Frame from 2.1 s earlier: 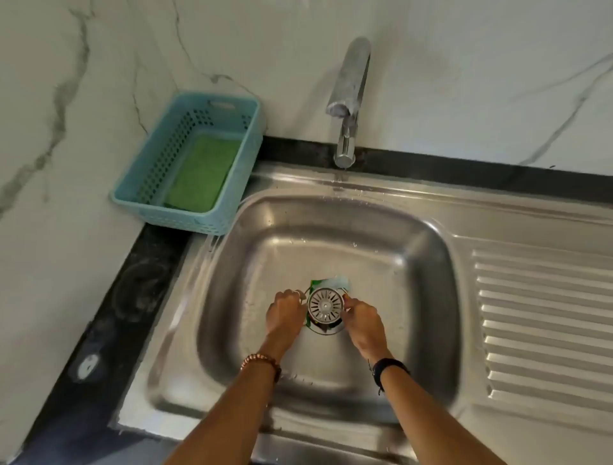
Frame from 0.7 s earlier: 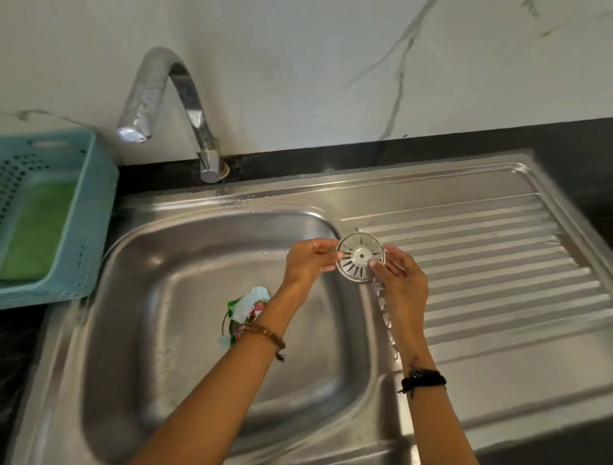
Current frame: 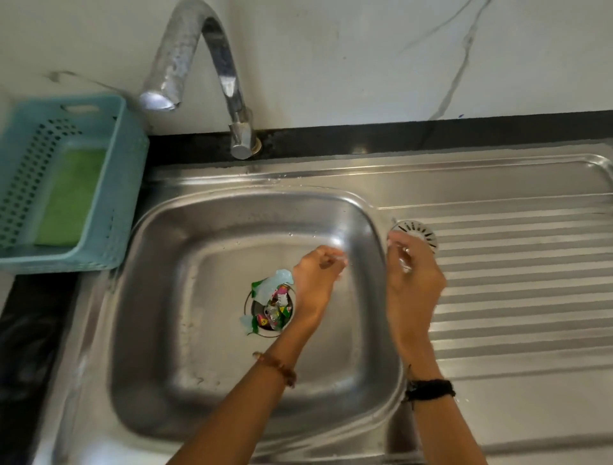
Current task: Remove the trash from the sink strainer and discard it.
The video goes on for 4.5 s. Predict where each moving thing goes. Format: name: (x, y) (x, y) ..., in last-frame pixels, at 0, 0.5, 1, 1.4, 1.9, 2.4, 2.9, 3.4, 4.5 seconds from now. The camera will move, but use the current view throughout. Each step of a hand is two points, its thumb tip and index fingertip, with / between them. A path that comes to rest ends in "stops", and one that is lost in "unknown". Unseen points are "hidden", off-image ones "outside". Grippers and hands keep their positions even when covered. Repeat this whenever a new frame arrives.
bunch of colorful wrapper scraps: (271, 299) (271, 299) (266, 303) (175, 360) outside outside outside outside outside
left hand: (344, 260)/(341, 254) (261, 321)/(251, 312) (257, 316)/(254, 317) (170, 364)/(169, 365) outside outside outside outside (199, 339)/(205, 346)
right hand: (394, 242)/(390, 234) (276, 309)/(282, 310) (276, 306)/(275, 313) (195, 344)/(190, 353) outside outside outside outside (212, 318)/(207, 330)

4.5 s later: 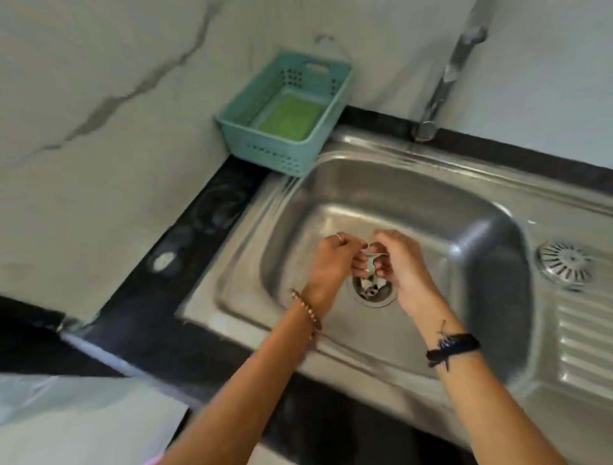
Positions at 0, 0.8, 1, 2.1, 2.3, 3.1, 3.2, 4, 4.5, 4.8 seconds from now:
pale green wrapper strip: (372, 266) (378, 258) (368, 254) outside outside outside stops
white barcode wrapper scrap: (374, 285) (374, 285) (371, 278) outside outside hidden hidden hidden hidden hidden
left hand: (358, 245)/(368, 248) (361, 257)/(362, 250) (348, 254)/(345, 254) outside outside outside outside (358, 266)/(349, 262) (360, 275)/(360, 272) (354, 269)/(350, 266)
right hand: (371, 235)/(370, 239) (380, 268)/(386, 265) (380, 273)/(378, 270) outside outside outside outside (404, 269)/(401, 270) (388, 272)/(384, 262) (366, 285)/(379, 272)

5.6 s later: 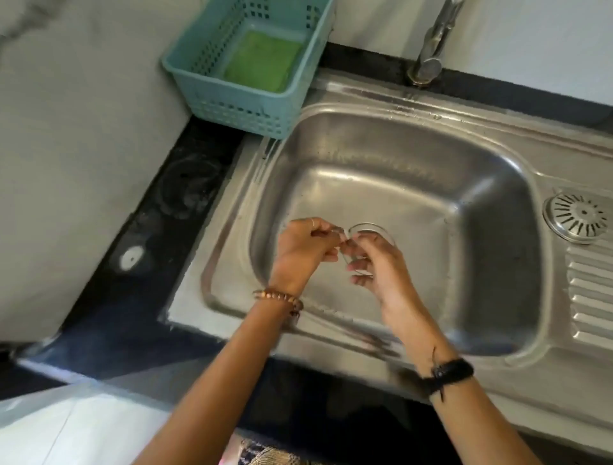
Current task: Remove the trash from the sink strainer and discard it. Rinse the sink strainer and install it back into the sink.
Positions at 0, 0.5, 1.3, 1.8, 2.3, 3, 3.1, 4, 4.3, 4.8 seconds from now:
round metal sink strainer: (577, 217) (577, 217) (577, 217) (577, 217) (577, 217) (577, 217) (577, 217) (569, 214) (530, 207) (420, 117)
small pink and silver wrapper scrap: (343, 240) outside outside hidden hidden hidden hidden hidden hidden hidden
left hand: (341, 234)/(344, 234) outside outside outside outside (430, 290)/(453, 296) (416, 254)/(433, 251) (565, 202)/(573, 197) (528, 202)/(541, 196) (413, 112)/(415, 104)
right hand: (353, 235)/(348, 237) outside outside outside outside (490, 246)/(488, 267) (501, 221)/(502, 230) (585, 206)/(600, 208) (550, 195)/(555, 192) (427, 57)/(436, 51)

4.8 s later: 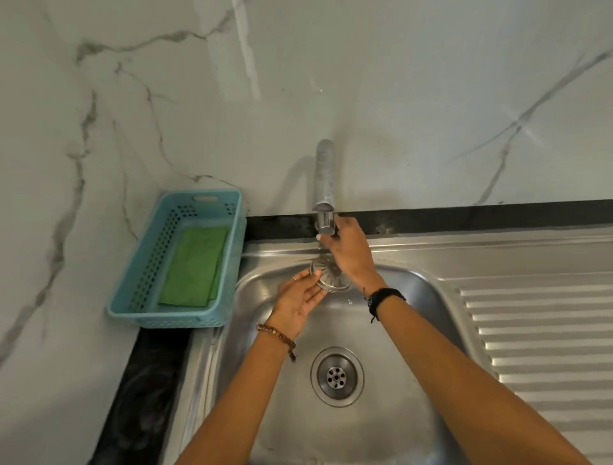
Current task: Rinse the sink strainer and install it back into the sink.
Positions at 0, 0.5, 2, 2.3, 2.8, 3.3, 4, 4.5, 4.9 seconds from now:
round metal sink strainer: (330, 272) (330, 276) (326, 314) (327, 318) (320, 309) (327, 314) (334, 333) (335, 362) (336, 362)
left hand: (322, 275)/(321, 270) (322, 277)/(324, 269) (316, 318)/(313, 313) (320, 310)/(315, 311) (301, 303)/(302, 304) (317, 325)/(312, 322) (320, 335)/(317, 331) (316, 353)/(308, 357) (312, 355)/(312, 353)
right hand: (319, 232)/(325, 221) (336, 242)/(324, 209) (333, 299)/(329, 291) (338, 308)/(336, 301) (333, 302)/(332, 295) (315, 218)/(315, 220) (344, 331)/(342, 324) (350, 353)/(348, 340) (350, 347)/(355, 343)

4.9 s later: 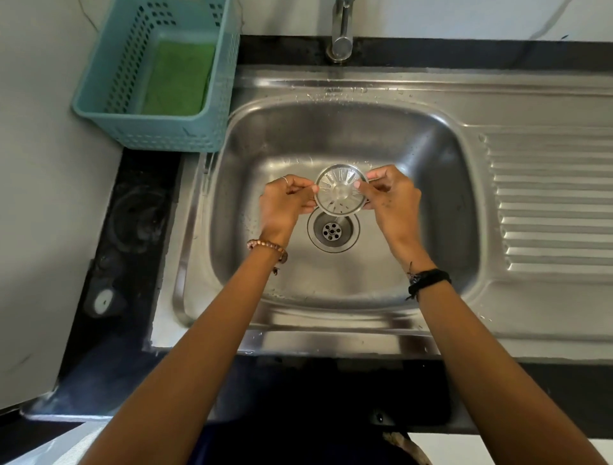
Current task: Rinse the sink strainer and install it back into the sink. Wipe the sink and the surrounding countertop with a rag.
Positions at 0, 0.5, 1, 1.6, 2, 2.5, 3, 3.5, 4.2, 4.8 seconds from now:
round metal sink strainer: (340, 190) (333, 222) (332, 228) stops
green cleaning cloth: (178, 79) (178, 79) (178, 79) (178, 79) (178, 79) (174, 61) outside (283, 97) (255, 121) (318, 94)
left hand: (314, 188)/(314, 187) (314, 223)/(313, 223) (314, 224)/(309, 222) (301, 181)/(307, 176) (159, 35)/(163, 36) (153, 82)/(153, 74) (142, 52)/(108, 8) (210, 78)/(199, 95) (213, 83)/(202, 97) (226, 112)/(199, 78)
right hand: (357, 180)/(363, 177) (356, 215)/(358, 206) (356, 220)/(356, 208) (312, 166)/(308, 175) (159, 20)/(163, 34) (186, 80)/(200, 55) outside (290, 88)/(284, 70) (239, 148)/(210, 119) (322, 125)/(302, 76)

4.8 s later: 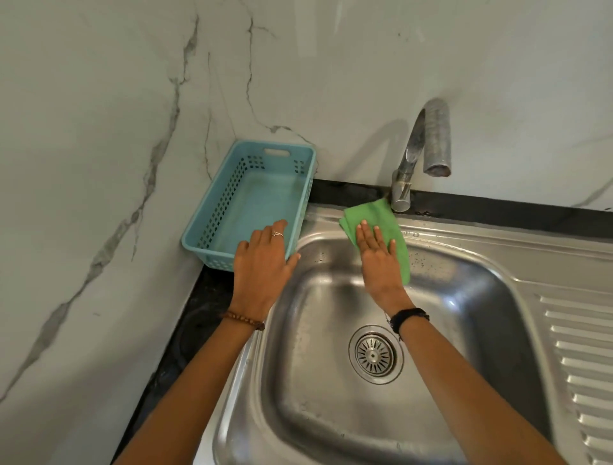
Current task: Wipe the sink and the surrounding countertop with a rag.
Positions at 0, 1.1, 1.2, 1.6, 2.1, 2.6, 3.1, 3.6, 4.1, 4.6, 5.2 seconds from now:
green cleaning cloth: (375, 235) (390, 311) (394, 312) (402, 314) (416, 326) (527, 238) (377, 231) (466, 244) (459, 238) (498, 245) (582, 297)
left hand: (298, 252)/(281, 223) (384, 274)/(410, 283) (376, 272)/(399, 284) (370, 267)/(377, 275) (389, 277)/(391, 270) (352, 240)/(352, 213) (340, 234)/(349, 215) (338, 233)/(349, 211) (336, 236)/(349, 216) (355, 245)/(352, 215) (482, 272)/(484, 246)
right hand: (376, 259)/(363, 219) (397, 297)/(389, 275) (415, 293)/(392, 290) (475, 322)/(433, 305) (434, 338)/(424, 331) (495, 242)/(513, 217) (385, 257)/(367, 227) (463, 265)/(458, 242) (460, 261)/(438, 231) (478, 260)/(486, 236) (538, 293)/(550, 258)

